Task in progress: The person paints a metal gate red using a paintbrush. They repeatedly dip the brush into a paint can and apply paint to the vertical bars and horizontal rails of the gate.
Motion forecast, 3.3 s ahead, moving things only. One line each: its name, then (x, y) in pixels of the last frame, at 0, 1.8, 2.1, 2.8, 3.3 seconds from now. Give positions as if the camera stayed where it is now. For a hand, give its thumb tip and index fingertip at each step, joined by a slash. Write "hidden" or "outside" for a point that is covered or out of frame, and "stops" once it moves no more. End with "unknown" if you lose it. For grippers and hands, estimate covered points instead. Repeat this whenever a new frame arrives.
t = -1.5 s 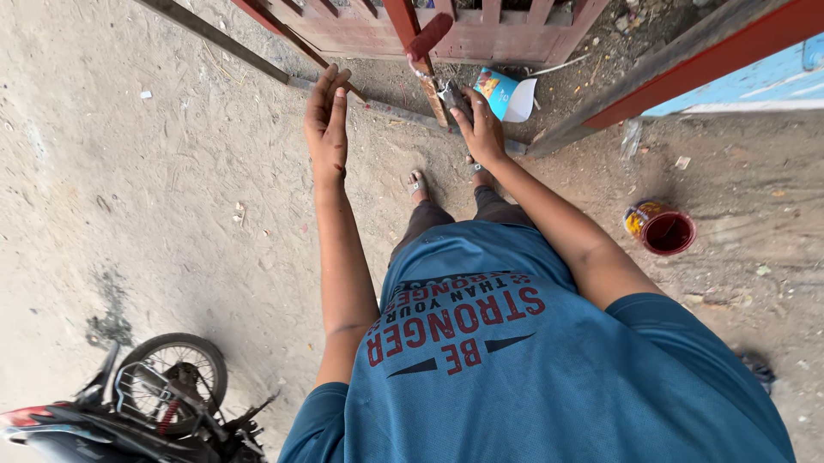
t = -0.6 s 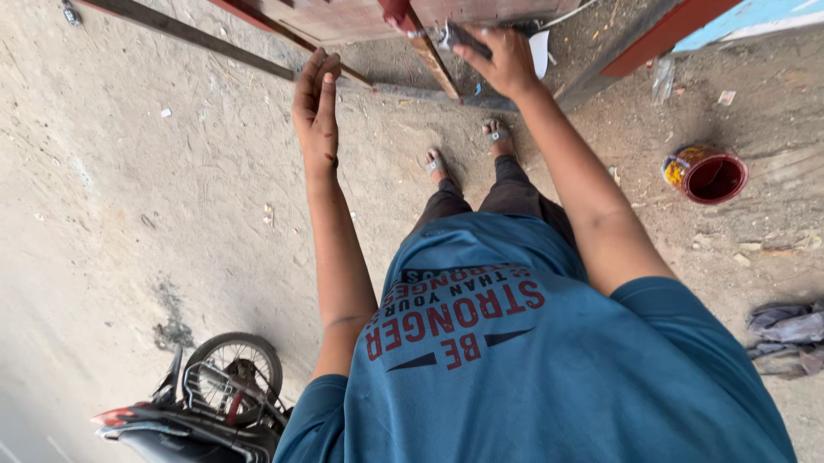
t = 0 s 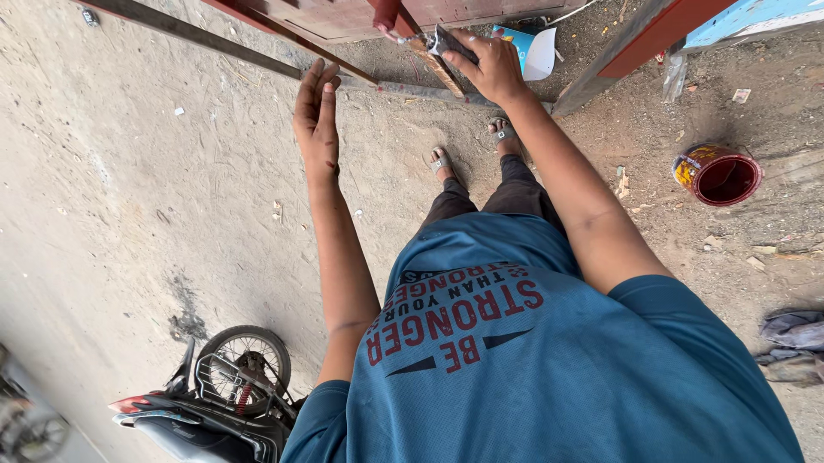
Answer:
small red paint roller: (422, 39) hidden hidden (532, 23) (708, 121)
left hand: (328, 87)/(320, 63) (298, 98)/(286, 73) (284, 123)/(272, 100) (425, 99)/(425, 62) (628, 207)/(642, 164)

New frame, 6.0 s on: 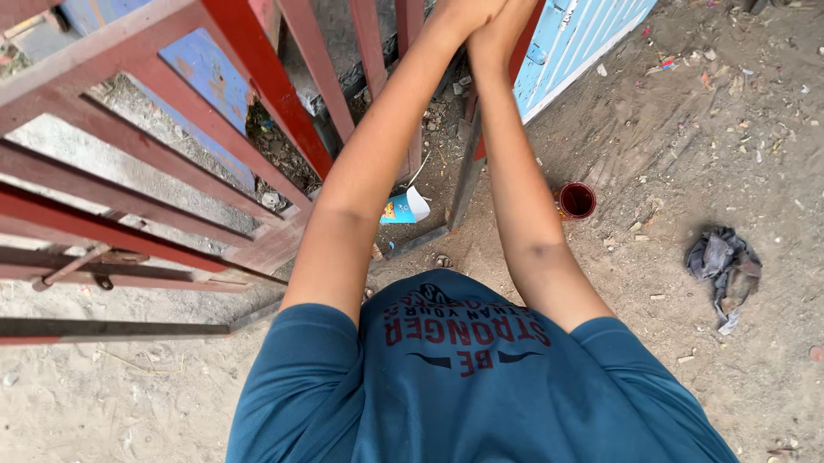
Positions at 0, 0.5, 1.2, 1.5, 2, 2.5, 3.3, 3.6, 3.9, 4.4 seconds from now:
small red paint roller: hidden hidden (506, 36) (502, 50) (496, 71) (491, 90) (482, 90) (482, 73) (486, 107) (497, 122)

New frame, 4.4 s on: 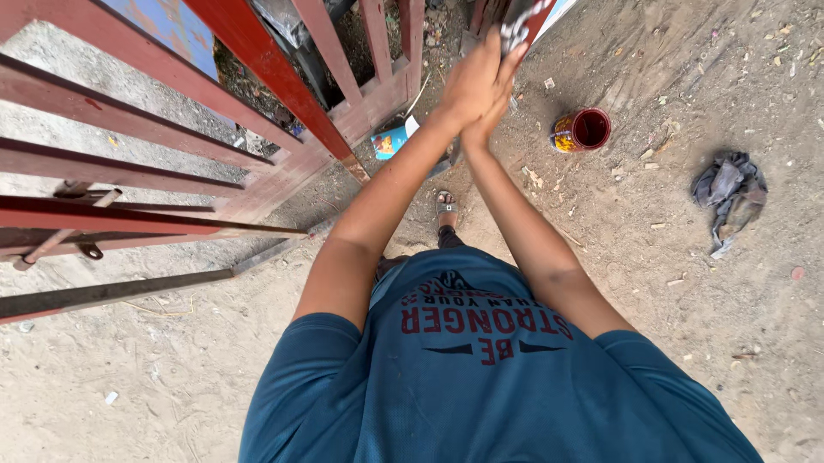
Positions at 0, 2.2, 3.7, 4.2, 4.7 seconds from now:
small red paint roller: (516, 31) (482, 53) hidden (508, 81) (497, 100)
left hand: (516, 51)/(496, 37) (482, 75)/(473, 68) (502, 64)/(497, 55) (507, 99)/(493, 79) (490, 118)/(474, 96)

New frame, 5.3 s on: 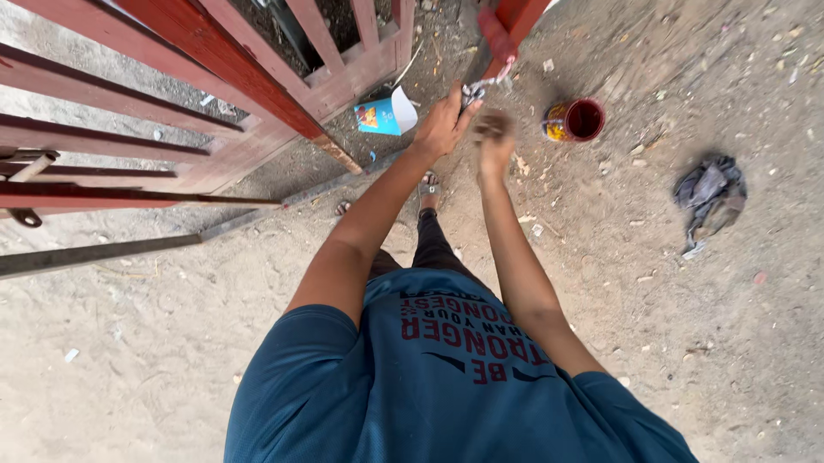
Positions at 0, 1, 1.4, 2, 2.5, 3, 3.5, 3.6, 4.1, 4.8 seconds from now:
small red paint roller: (485, 81) (484, 49) (478, 87) (478, 100) (474, 116) (473, 102) (470, 117) (470, 101) (471, 127) (498, 86)
left hand: (479, 99)/(460, 82) (484, 66)/(466, 40) (474, 103)/(455, 94) (471, 116)/(455, 116) (465, 131)/(450, 123) (461, 114)/(448, 106) (460, 124)/(447, 120) (460, 113)/(444, 107) (463, 143)/(453, 135) (498, 75)/(488, 72)
right hand: (490, 121)/(495, 107) (460, 89)/(468, 71) (455, 126)/(449, 114) (460, 131)/(441, 125) (454, 143)/(437, 138) (456, 139)/(441, 135) (448, 138)/(436, 136) (448, 135)/(436, 132) (445, 146)/(435, 145) (486, 96)/(483, 85)

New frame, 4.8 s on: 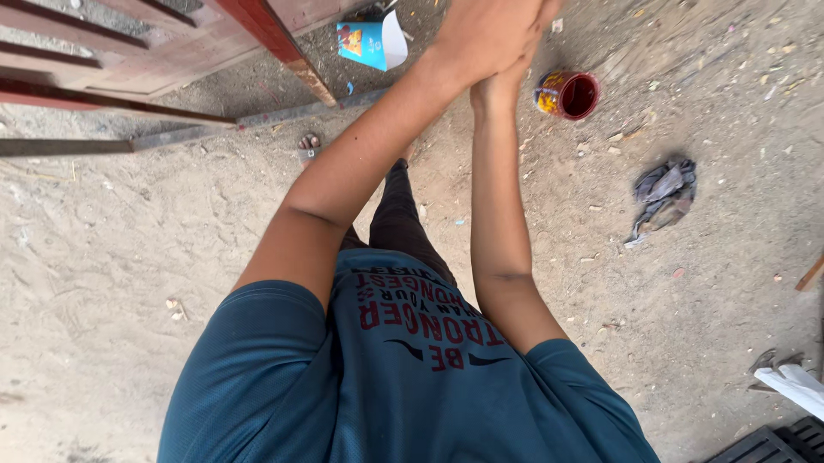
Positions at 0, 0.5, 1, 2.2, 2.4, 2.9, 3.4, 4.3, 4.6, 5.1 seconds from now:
small red paint roller: (531, 12) outside hidden outside outside outside (547, 131) (585, 120) (585, 118) (601, 123)
left hand: (547, 7)/outside (608, 16)/outside unknown
right hand: (513, 21)/(512, 2) (537, 16)/outside outside outside outside (621, 35)/(572, 21) (535, 178)/(511, 167) (567, 173)/(544, 159) (571, 169)/(547, 158) (582, 176)/(556, 168)

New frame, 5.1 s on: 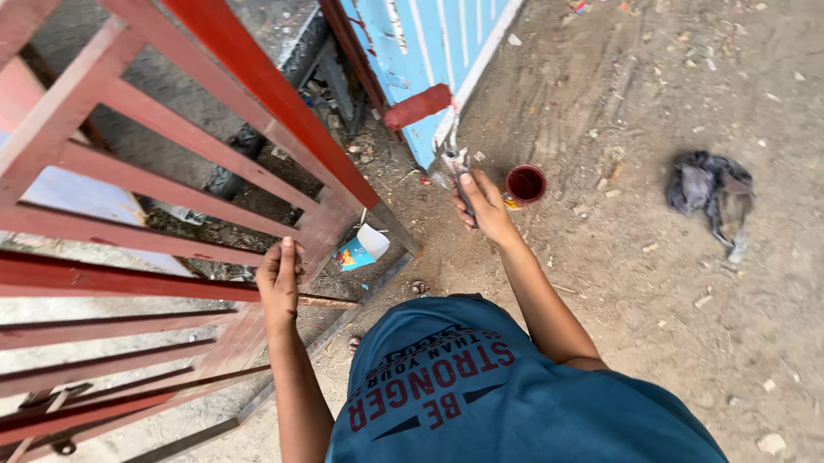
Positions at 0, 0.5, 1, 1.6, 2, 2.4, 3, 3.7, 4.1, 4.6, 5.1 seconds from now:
small red paint roller: (447, 141) (443, 150) (435, 167) (435, 171) (431, 173) (433, 174) (435, 173) (434, 170) (419, 175) (403, 179) (373, 176)
left hand: (287, 244)/(301, 254) (288, 250)/(301, 262) (289, 254)/(292, 249) (277, 263)/(283, 257) (275, 265)/(282, 261) (269, 267)/(274, 262) (266, 265)/(273, 261) (267, 265)/(275, 263) (269, 273)/(276, 270) (258, 274)/(266, 271) (231, 308)/(241, 303)
right hand: (466, 178)/(456, 188) (463, 186)/(451, 194) (455, 200)/(445, 210) (454, 204)/(445, 216) (452, 207)/(440, 217) (452, 205)/(441, 216) (455, 205)/(441, 214) (453, 202)/(440, 211) (440, 206)/(431, 216) (427, 207)/(416, 208) (401, 203)/(394, 211)

